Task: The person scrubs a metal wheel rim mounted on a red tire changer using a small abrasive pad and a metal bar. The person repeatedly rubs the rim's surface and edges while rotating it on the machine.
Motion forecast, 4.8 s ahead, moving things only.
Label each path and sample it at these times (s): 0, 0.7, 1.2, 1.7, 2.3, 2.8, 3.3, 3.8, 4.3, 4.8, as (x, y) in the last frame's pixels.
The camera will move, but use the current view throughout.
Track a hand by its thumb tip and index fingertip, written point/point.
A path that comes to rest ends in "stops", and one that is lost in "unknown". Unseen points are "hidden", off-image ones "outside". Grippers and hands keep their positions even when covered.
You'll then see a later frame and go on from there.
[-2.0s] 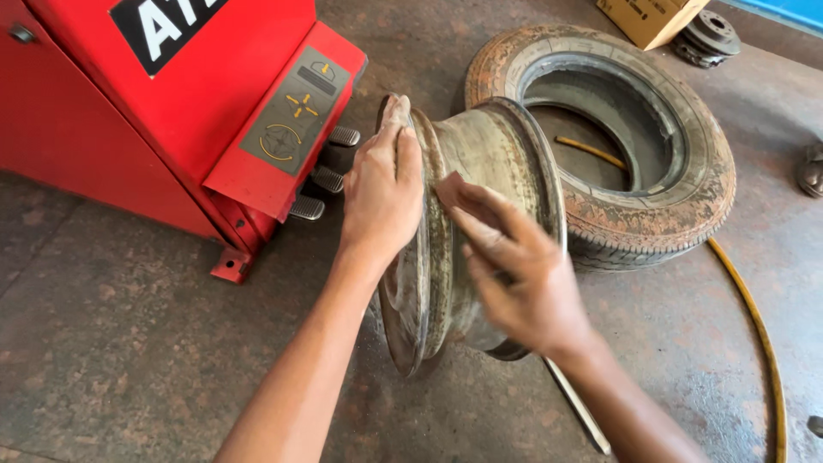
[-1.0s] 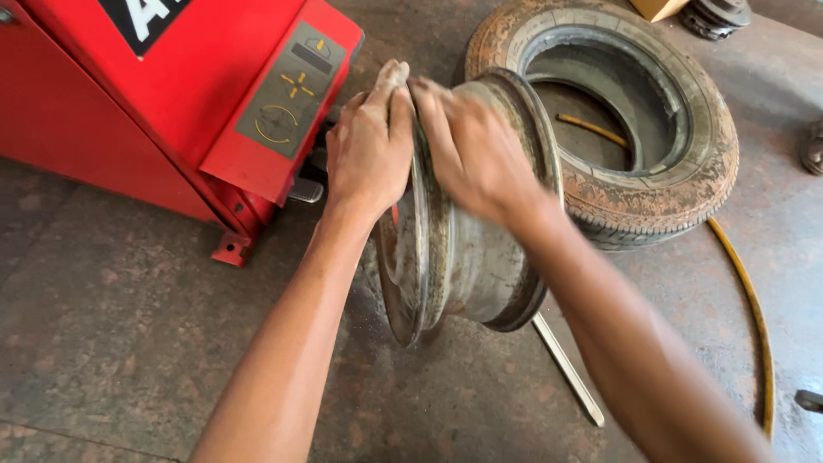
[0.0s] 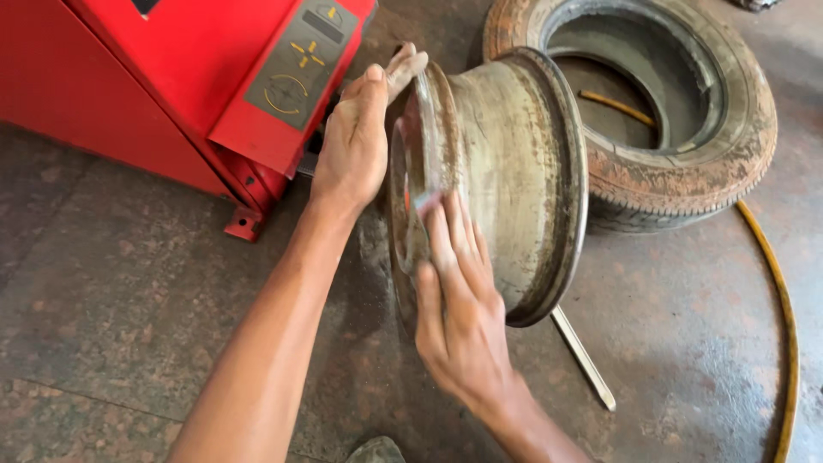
metal wheel rim: (486, 186) (492, 184) (471, 199) (477, 208) (480, 174) (469, 167) (461, 183) (455, 170) (457, 177) (467, 161)
small reddish-brown abrasive pad: (428, 206) (465, 74) hidden hidden hidden hidden hidden hidden hidden (456, 214)
left hand: (375, 73)/(420, 65) (416, 176)/(423, 155) (445, 229)/(414, 207) (414, 132)/(402, 80) (399, 47)/(393, 24) (390, 19)/(381, 5) (390, 43)/(375, 17) (380, 34)/(365, 13) (381, 61)/(375, 30) (390, 46)/(377, 14)
right hand: (426, 239)/(436, 178) (455, 70)/(451, 57) (435, 73)/(416, 67) (435, 141)/(426, 100) (440, 221)/(442, 161) (439, 185)/(434, 133) (419, 151)/(419, 108) (415, 204)/(416, 155) (423, 196)/(417, 141) (418, 238)/(452, 159)

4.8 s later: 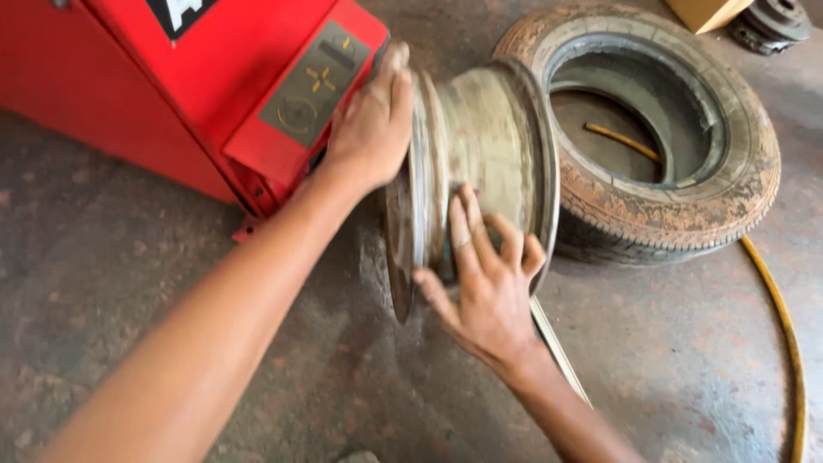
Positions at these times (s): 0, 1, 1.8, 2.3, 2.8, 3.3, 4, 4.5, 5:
metal wheel rim: (471, 183) (475, 216) (468, 195) (464, 182) (467, 195) (465, 182) (468, 182) stops
small reddish-brown abrasive pad: (453, 231) (474, 206) hidden hidden hidden hidden hidden (490, 191) (491, 190)
left hand: (401, 77)/(393, 48) (413, 129)/(421, 191) (411, 85)/(407, 53) (406, 77)/(404, 49) (407, 85)/(408, 56) (408, 86)/(406, 52) (409, 99)/(411, 63) (409, 87)/(409, 54) (403, 91)/(405, 56)
right hand: (416, 251)/(452, 180) (497, 233)/(494, 184) (438, 121)/(464, 99) (434, 159)/(455, 159) (432, 108)/(450, 110) (438, 155)/(456, 155) (438, 143)/(455, 135) (462, 179)/(476, 178) (444, 155)/(448, 151)

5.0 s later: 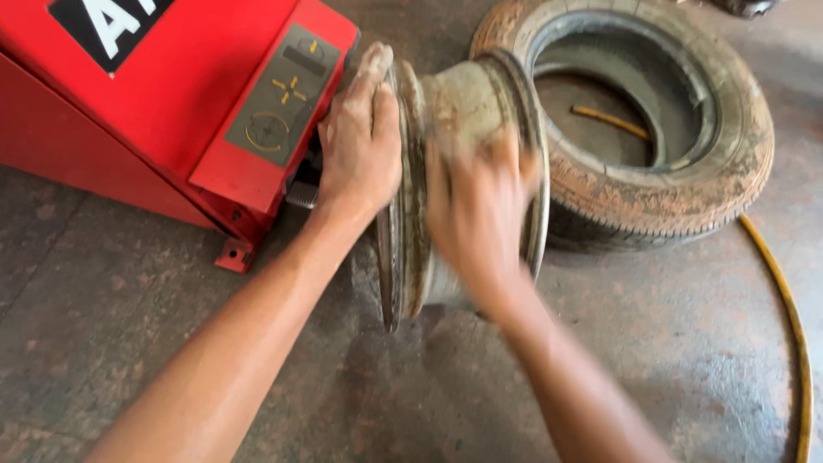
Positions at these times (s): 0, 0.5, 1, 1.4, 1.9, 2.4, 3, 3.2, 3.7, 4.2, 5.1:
small reddish-brown abrasive pad: (484, 191) (485, 189) hidden hidden hidden hidden hidden hidden hidden hidden (433, 230)
left hand: (381, 87)/(380, 46) (385, 72)/(386, 39) (392, 70)/(384, 39) (400, 75)/(386, 34) (401, 76)/(385, 36) (402, 76)/(388, 37) (398, 69)/(387, 33) (396, 68)/(387, 37) (399, 69)/(389, 33) (401, 81)/(396, 50) (385, 56)/(383, 32)
right hand: (431, 157)/(435, 150) (478, 143)/(495, 133) (458, 117)/(473, 120) (450, 118)/(470, 121) (446, 136)/(468, 146) (444, 80)/(458, 85) (454, 102)/(470, 112) (458, 132)/(476, 140) (442, 104)/(457, 111) (436, 95)/(445, 90) (436, 198)/(447, 198)

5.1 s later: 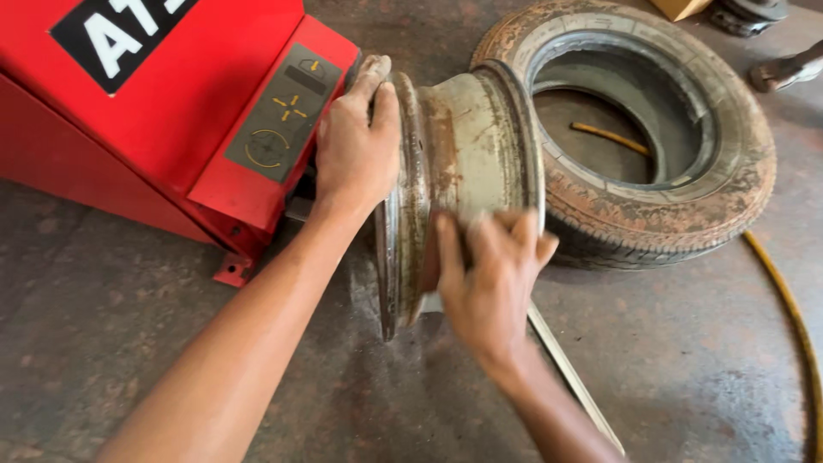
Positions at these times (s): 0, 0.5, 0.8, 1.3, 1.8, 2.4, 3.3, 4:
metal wheel rim: (458, 193) (449, 187) (453, 192) (456, 202) (456, 197) (457, 205) (473, 204) (460, 223)
small reddish-brown abrasive pad: (433, 252) (424, 199) (433, 190) (447, 177) (423, 180) (435, 70) hidden (535, 404)
long flat metal bar: (570, 376) (570, 376) (570, 376) (570, 376) (570, 376) (570, 376) (541, 332) (729, 230)
left hand: (385, 88)/(382, 65) (383, 87)/(386, 61) (385, 92)/(389, 68) (387, 95)/(390, 73) (382, 97)/(387, 73) (389, 106)/(394, 82) (435, 190)/(436, 159) (399, 144)/(375, 109)
right hand: (436, 221)/(446, 221) (413, 165)/(428, 158) (411, 143)/(426, 144) (439, 165)/(450, 168) (432, 185)/(433, 163) (444, 59)/(459, 83) (546, 335)/(553, 331) (609, 330)/(598, 326)

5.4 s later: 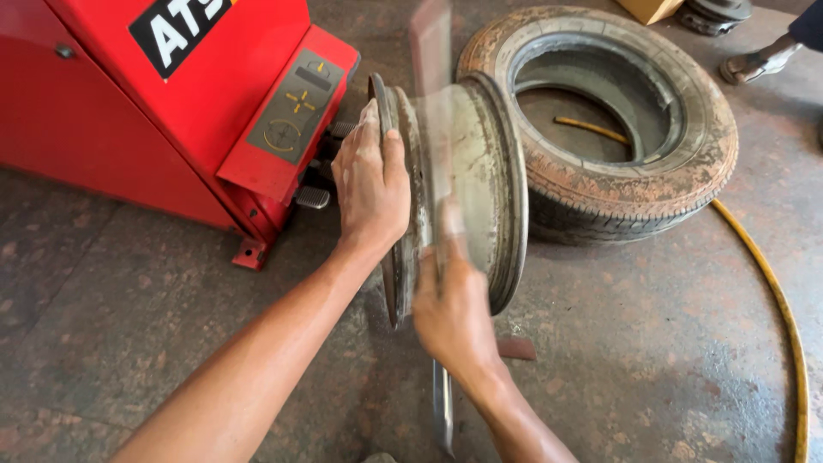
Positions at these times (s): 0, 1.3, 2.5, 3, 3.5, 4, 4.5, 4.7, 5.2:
long flat metal bar: (441, 225) (656, 68) (612, 74) (639, 80) (629, 67) (650, 81) (611, 77) (612, 88) (613, 63)
left hand: (392, 135)/(373, 104) (390, 136)/(374, 110) (387, 155)/(371, 125) (386, 151)/(365, 120) (390, 148)/(371, 117) (387, 140)/(367, 111) stops
right hand: (445, 240)/(478, 180) (688, 26)/(613, 82) (639, 49)/(586, 101) (645, 48)/(591, 90) (618, 50)/(576, 98) (631, 52)/(577, 98) (600, 58)/(564, 108) (591, 64)/(555, 111) (603, 51)/(567, 101)

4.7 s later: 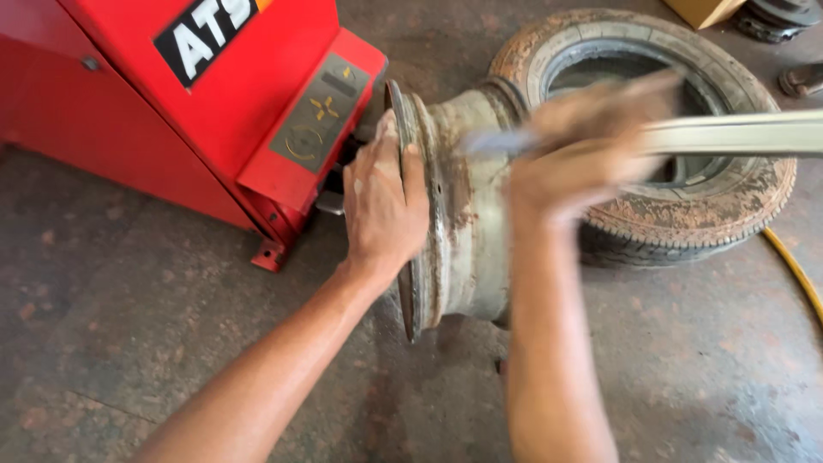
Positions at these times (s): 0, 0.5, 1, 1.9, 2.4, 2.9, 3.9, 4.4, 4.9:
metal wheel rim: (465, 208) (466, 208) (466, 200) (457, 192) (461, 199) (465, 197) (465, 194) (467, 186) (469, 193)
small reddish-brown abrasive pad: (503, 367) (503, 367) (503, 367) (503, 367) (503, 367) (538, 393) (470, 225) (445, 164) hidden
long flat metal bar: (688, 135) (693, 101) (734, 93) (745, 235) (580, 350) (586, 360) (586, 360) (586, 360) hidden
left hand: (413, 153)/(392, 119) (411, 152)/(393, 122) (409, 152)/(394, 130) (474, 168)/(424, 131) (467, 181)/(429, 143) (473, 205)/(444, 157) (403, 105)/(390, 73) (402, 101)/(392, 71) (400, 97)/(390, 71)
right hand: (654, 89)/(604, 138) (668, 73)/(619, 126) (695, 67)/(632, 110) (680, 261)/(667, 285) (571, 357)/(590, 361) (522, 385)/(530, 358) (414, 198)/(443, 139) (419, 219)/(443, 155) (420, 159)/(436, 123)

